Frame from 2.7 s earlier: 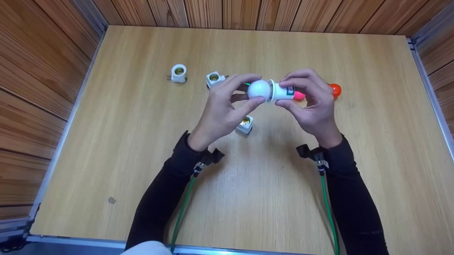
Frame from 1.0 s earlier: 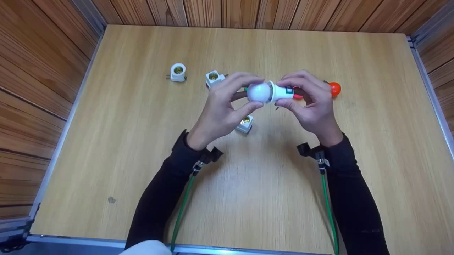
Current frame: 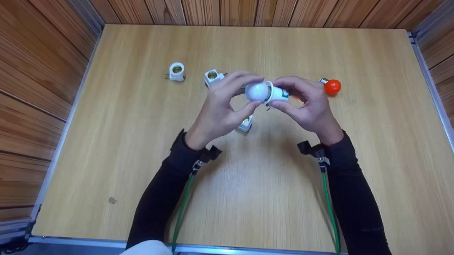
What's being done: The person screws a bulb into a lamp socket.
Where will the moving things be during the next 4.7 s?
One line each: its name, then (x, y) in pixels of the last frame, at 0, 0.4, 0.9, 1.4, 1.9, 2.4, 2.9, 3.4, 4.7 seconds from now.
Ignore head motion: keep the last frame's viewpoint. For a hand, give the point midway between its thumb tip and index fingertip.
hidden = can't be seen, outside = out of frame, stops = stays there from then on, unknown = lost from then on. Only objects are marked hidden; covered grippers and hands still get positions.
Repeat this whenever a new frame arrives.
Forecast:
white bulb: (258, 92) (258, 95) (259, 103) (260, 102) (277, 101) (297, 102) (314, 112) (310, 118) (309, 123)
white socket with flared rim: (277, 94) (273, 99) (273, 107) (273, 107) (285, 111) (297, 114) (306, 120) (301, 126) (300, 129)
left hand: (265, 90) (266, 95) (268, 103) (266, 102) (260, 98) (258, 98) (255, 96) (249, 93) (250, 96)
right hand: (275, 95) (271, 101) (268, 108) (270, 108) (283, 110) (298, 111) (312, 119) (309, 126) (317, 129)

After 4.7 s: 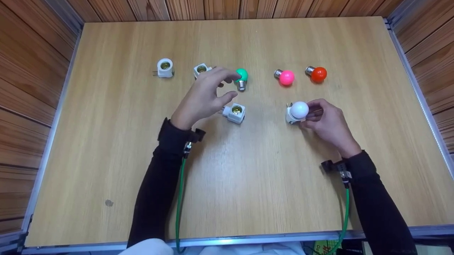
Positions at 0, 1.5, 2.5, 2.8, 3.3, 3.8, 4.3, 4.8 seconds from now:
left hand: (242, 86) (247, 110) (247, 113) (247, 114) (245, 118) (244, 120) (243, 117) (233, 100)
right hand: (308, 116) (326, 67) (325, 64) (320, 66) (320, 71) stops

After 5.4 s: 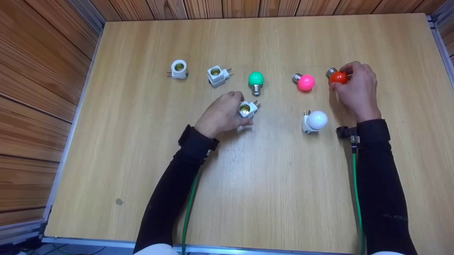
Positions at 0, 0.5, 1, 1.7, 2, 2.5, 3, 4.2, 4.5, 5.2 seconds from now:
square white socket with red switch: (247, 110) (247, 109) (247, 109) (246, 102) (244, 98) (241, 85) (241, 82) stops
red bulb: (338, 79) (338, 78) (338, 77) (341, 74) (345, 68) (352, 60) (358, 56) (328, 58) (318, 62) (301, 71)
left hand: (251, 114) (248, 114) (246, 110) (246, 105) (246, 100) (244, 87) (243, 83) (242, 80) (243, 79) (246, 80)
right hand: (342, 77) (342, 76) (343, 75) (346, 71) (349, 65) (357, 56) (363, 52) (333, 56) (324, 60) (307, 72)

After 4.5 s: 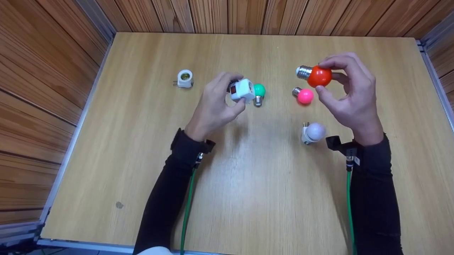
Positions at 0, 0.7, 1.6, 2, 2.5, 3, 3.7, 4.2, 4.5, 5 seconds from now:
square white socket with red switch: (242, 91) (244, 92) (254, 93) (259, 94) (260, 96) (260, 96) (262, 97) stops
red bulb: (318, 76) (302, 84) (297, 88) (293, 90) (290, 91) stops
left hand: (247, 89) (250, 91) (259, 92) (262, 94) (265, 95) stops
right hand: (323, 75) (308, 85) (301, 88) (297, 90) (294, 91) (292, 92) (289, 93) stops

